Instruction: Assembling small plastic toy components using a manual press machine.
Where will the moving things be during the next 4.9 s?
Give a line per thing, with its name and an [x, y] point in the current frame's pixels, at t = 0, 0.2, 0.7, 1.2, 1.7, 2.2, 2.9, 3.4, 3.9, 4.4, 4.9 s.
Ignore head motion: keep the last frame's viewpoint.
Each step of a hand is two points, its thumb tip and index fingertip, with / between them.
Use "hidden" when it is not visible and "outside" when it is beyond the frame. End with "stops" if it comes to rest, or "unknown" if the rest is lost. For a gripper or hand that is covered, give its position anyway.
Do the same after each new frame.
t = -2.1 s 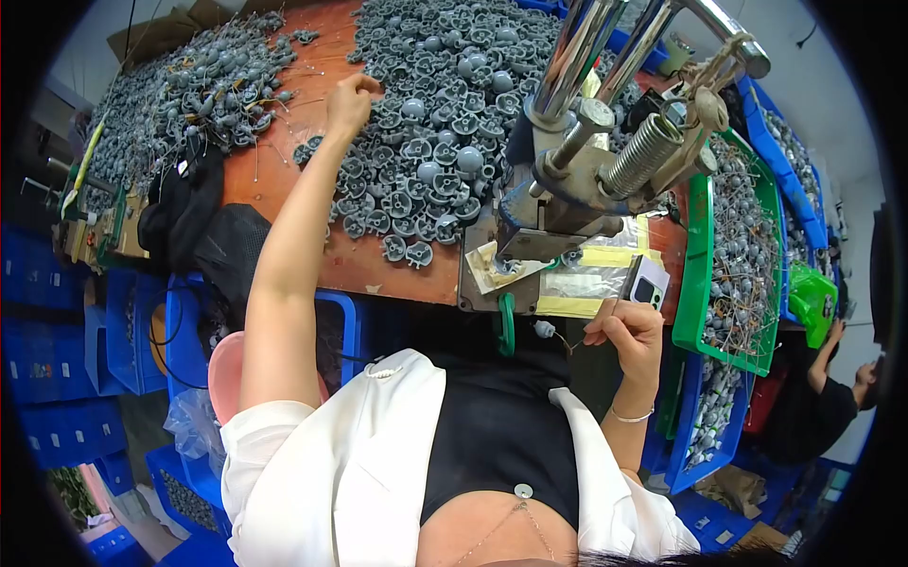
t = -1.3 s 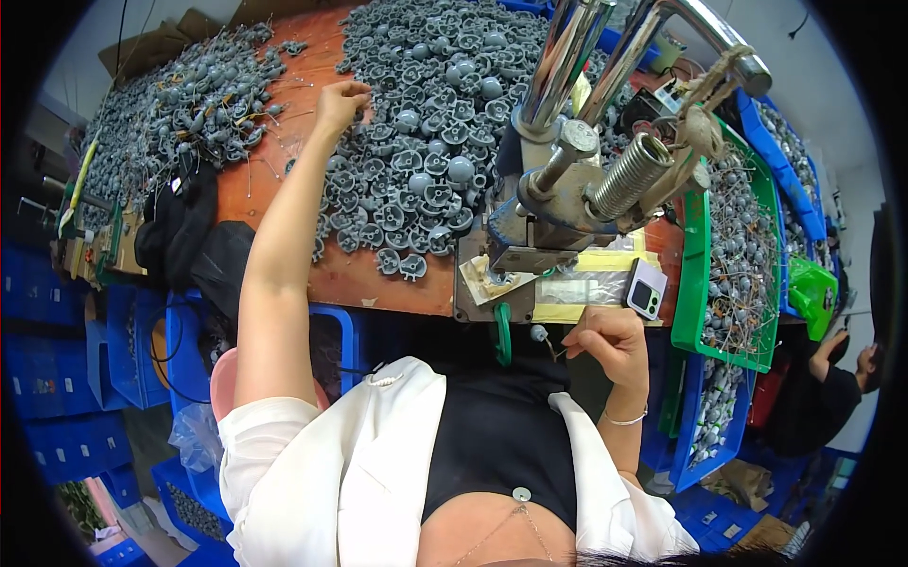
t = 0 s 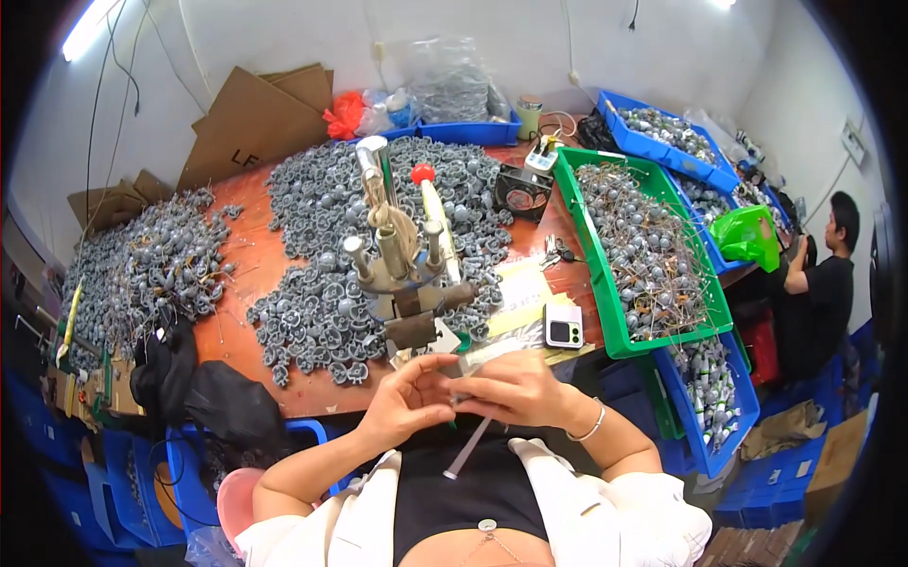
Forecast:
gray pull-string mechanism: [458, 462] [477, 289] [490, 22] [581, 294] [594, 412] [551, 398] hidden hidden [549, 396] hidden hidden
pile of gray plastic shells: [340, 248] [340, 248] [340, 248] [357, 250] [387, 251] [368, 254] [421, 259] [403, 254] [386, 252] stops
left hand: [454, 411]/[455, 359] [427, 414]/[440, 398] [317, 365]/[323, 360] [288, 229]/[279, 225] [290, 200]/[282, 197] [322, 213]/[333, 207] [299, 162]/[296, 158] [330, 175]/[334, 168] [296, 183]/[297, 176] [238, 194]/[237, 196] [229, 178]/[219, 164]
right hand: [472, 401]/[460, 382] [514, 177]/[518, 161] outside [643, 168]/[650, 207] [629, 344]/[619, 351] [602, 347]/[599, 357] [609, 319]/[606, 323] [619, 366]/[616, 370] [599, 358]/[599, 377] [631, 379]/[626, 378] [628, 358]/[624, 358]

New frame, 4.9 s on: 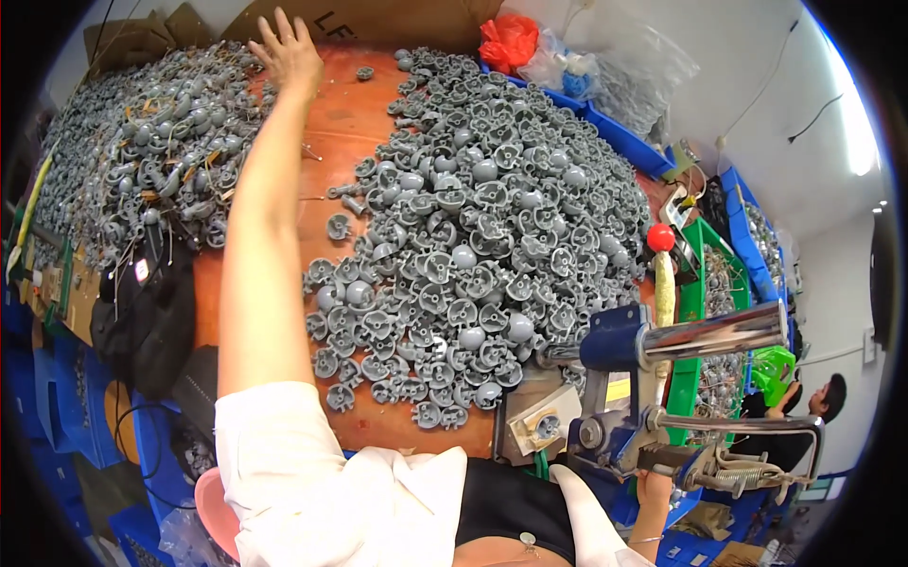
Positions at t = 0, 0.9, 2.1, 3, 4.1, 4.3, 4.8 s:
gray pull-string mechanism: hidden [600, 467] [584, 465] [587, 476] [526, 462] [523, 467] [526, 473]
small gray plastic connector: hidden hidden hidden [377, 237] [500, 444] [510, 453] [508, 450]
pile of gray plastic shells: [482, 227] [474, 223] [493, 362] stops
left hand: [311, 44]/[306, 20] [363, 129]/[376, 133] [376, 231]/[378, 206] [377, 252]/[381, 236] [494, 428]/[516, 403] [502, 437]/[527, 409] [498, 436]/[520, 409]
right hand: [667, 445]/[663, 442] [657, 442]/[648, 459] [644, 445]/[633, 462] [624, 450]/[616, 468] [534, 472]/[543, 478] [531, 477]/[541, 482] [534, 485]/[543, 489]

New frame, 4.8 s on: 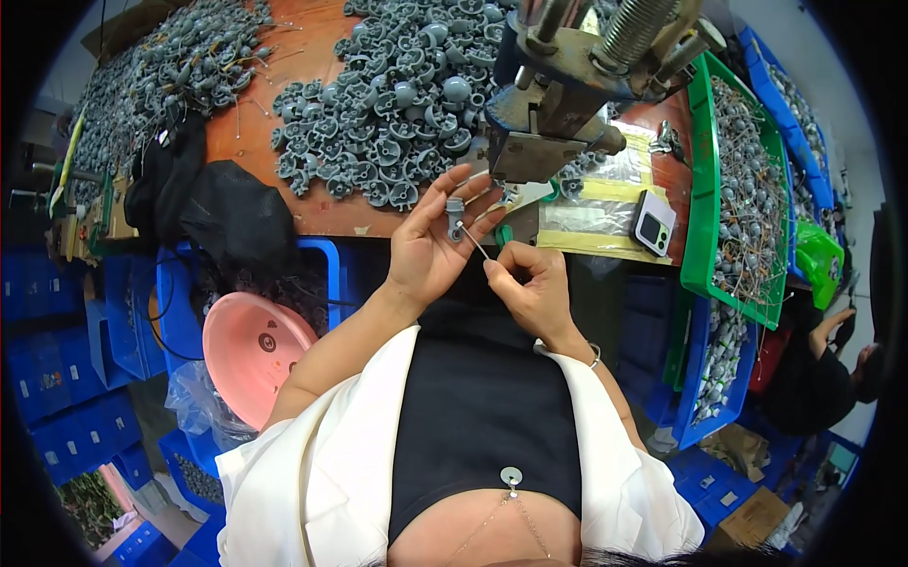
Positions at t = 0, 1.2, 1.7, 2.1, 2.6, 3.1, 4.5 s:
press lever with red knob: [592, 30] [592, 30] hidden hidden hidden [632, 44] hidden
gray pull-string mechanism: [480, 248] [529, 274] [505, 235] [497, 196] [502, 199] [506, 193] [498, 191]
small gray plastic connector: [455, 215] [542, 242] [491, 233] [479, 198] stops
left hand: [438, 192]/[464, 166] [427, 220]/[415, 192] [500, 248]/[502, 221] [490, 208]/[484, 190] [491, 205]/[493, 188] [495, 203]/[494, 184] [457, 205]/[477, 191]
right hand: [490, 265]/[506, 279] [535, 239]/[537, 233] [502, 233]/[504, 224] [508, 207]/[516, 205] [514, 216]/[525, 219] outside [551, 217]/[556, 209]

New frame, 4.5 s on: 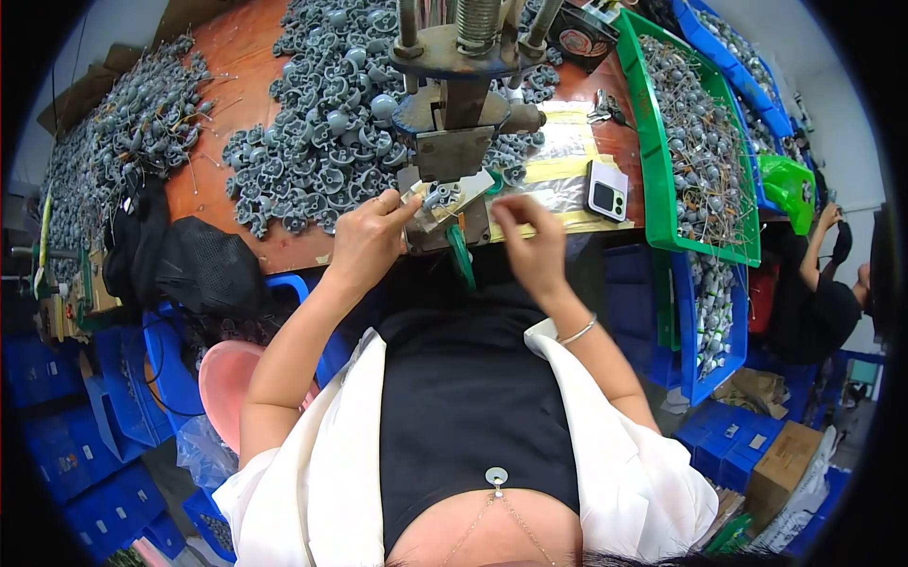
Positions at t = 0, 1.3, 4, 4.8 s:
left hand: [405, 218]/[421, 200] [275, 146]/[267, 128] [429, 212]/[418, 198] [306, 115]/[305, 99]
right hand: [498, 209]/[501, 200] [518, 274]/[523, 257] [815, 107]/[811, 99] [833, 158]/[822, 192]

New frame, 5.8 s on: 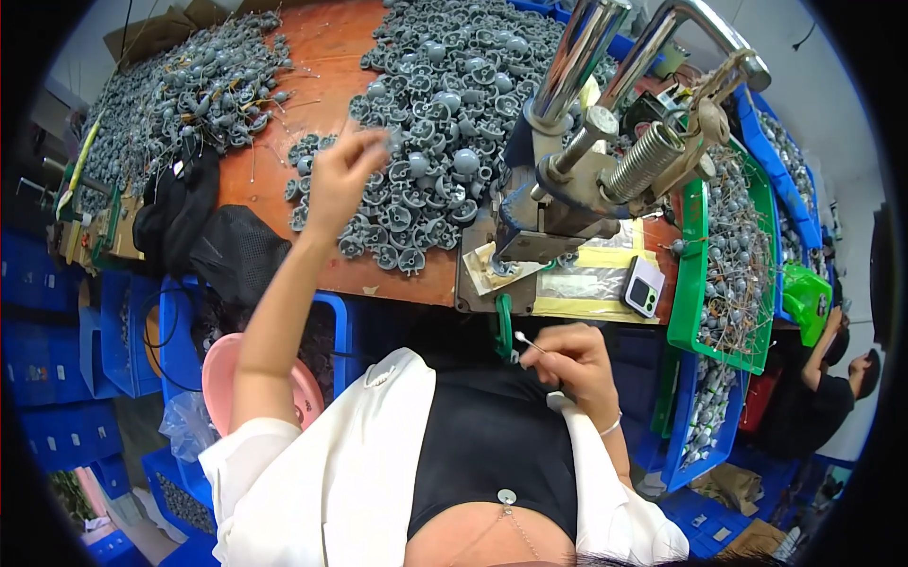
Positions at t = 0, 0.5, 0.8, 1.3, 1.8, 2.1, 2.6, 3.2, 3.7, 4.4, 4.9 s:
press lever with red knob: [589, 94] hidden hidden hidden hidden hidden hidden [590, 330] [587, 152] hidden hidden
gray pull-string mechanism: [519, 356] [491, 295] [492, 308] [524, 352] [506, 291] [499, 263] [505, 262] [506, 263] [493, 259] [491, 290] [147, 50]
small gray plastic connector: [393, 140] [461, 263] [480, 294] [522, 301] [490, 297] [484, 261] [491, 264] [492, 264] [480, 260] [490, 300] hidden
gray plastic half shell: [504, 265] [504, 265] [504, 265] [504, 265] [504, 265] [504, 265] [510, 261] [511, 266] [502, 262] [494, 280] [147, 51]
left hand: [388, 153]/[391, 138] [452, 270]/[460, 248] [465, 282]/[480, 271] [442, 291]/[449, 261] [492, 308]/[493, 291] [486, 270]/[486, 255] [487, 271]/[491, 261] [488, 268]/[490, 256] [457, 272]/[475, 257] [472, 316]/[476, 317] [195, 62]/[184, 69]
right hand: [543, 354]/[527, 355] [500, 306]/[513, 323] [501, 308]/[505, 318] [536, 291]/[535, 288] [499, 293]/[503, 283] [506, 274]/[513, 271] [567, 233]/[564, 236] [577, 358]/[589, 360] [605, 266]/[604, 257] [761, 211]/[753, 209] [842, 270]/[835, 246]

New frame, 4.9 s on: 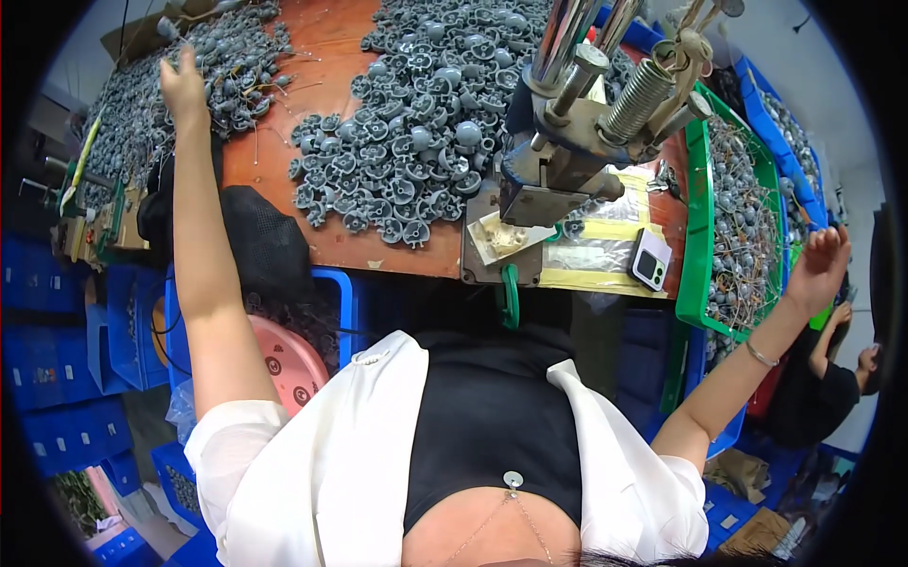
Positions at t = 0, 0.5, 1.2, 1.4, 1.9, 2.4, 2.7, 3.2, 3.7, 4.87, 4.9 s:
press lever with red knob: hidden hidden hidden hidden hidden hidden hidden hidden hidden [625, 295] [643, 259]
gray pull-string mechanism: hidden [687, 284] [571, 310] [564, 359] [529, 330] [505, 268] [514, 279] [531, 295] [512, 236] [500, 231] [500, 231]
gray plastic half shell: hidden [395, 100] [510, 235] stops
small gray plastic connector: hidden hidden hidden hidden [457, 166] [483, 240] [511, 269] [527, 264] [498, 234] [488, 229] [487, 233]
left hand: [215, 40]/[203, 48] [406, 100]/[394, 92] [515, 248]/[514, 221] [492, 182]/[496, 159] [442, 169]/[448, 157] [463, 243]/[469, 224] [494, 277]/[505, 257] [432, 216]/[432, 198] [495, 241]/[493, 228] [488, 243]/[484, 233] [482, 245]/[478, 237]
right hand: [848, 255]/[840, 231] [805, 340]/[793, 324] [671, 359]/[658, 355] [661, 348]/[642, 345] [548, 318]/[538, 313] [515, 282]/[525, 292] [519, 278]/[518, 288] [537, 262]/[539, 258] [512, 249]/[524, 233] [605, 279]/[641, 255] [643, 245]/[676, 218]

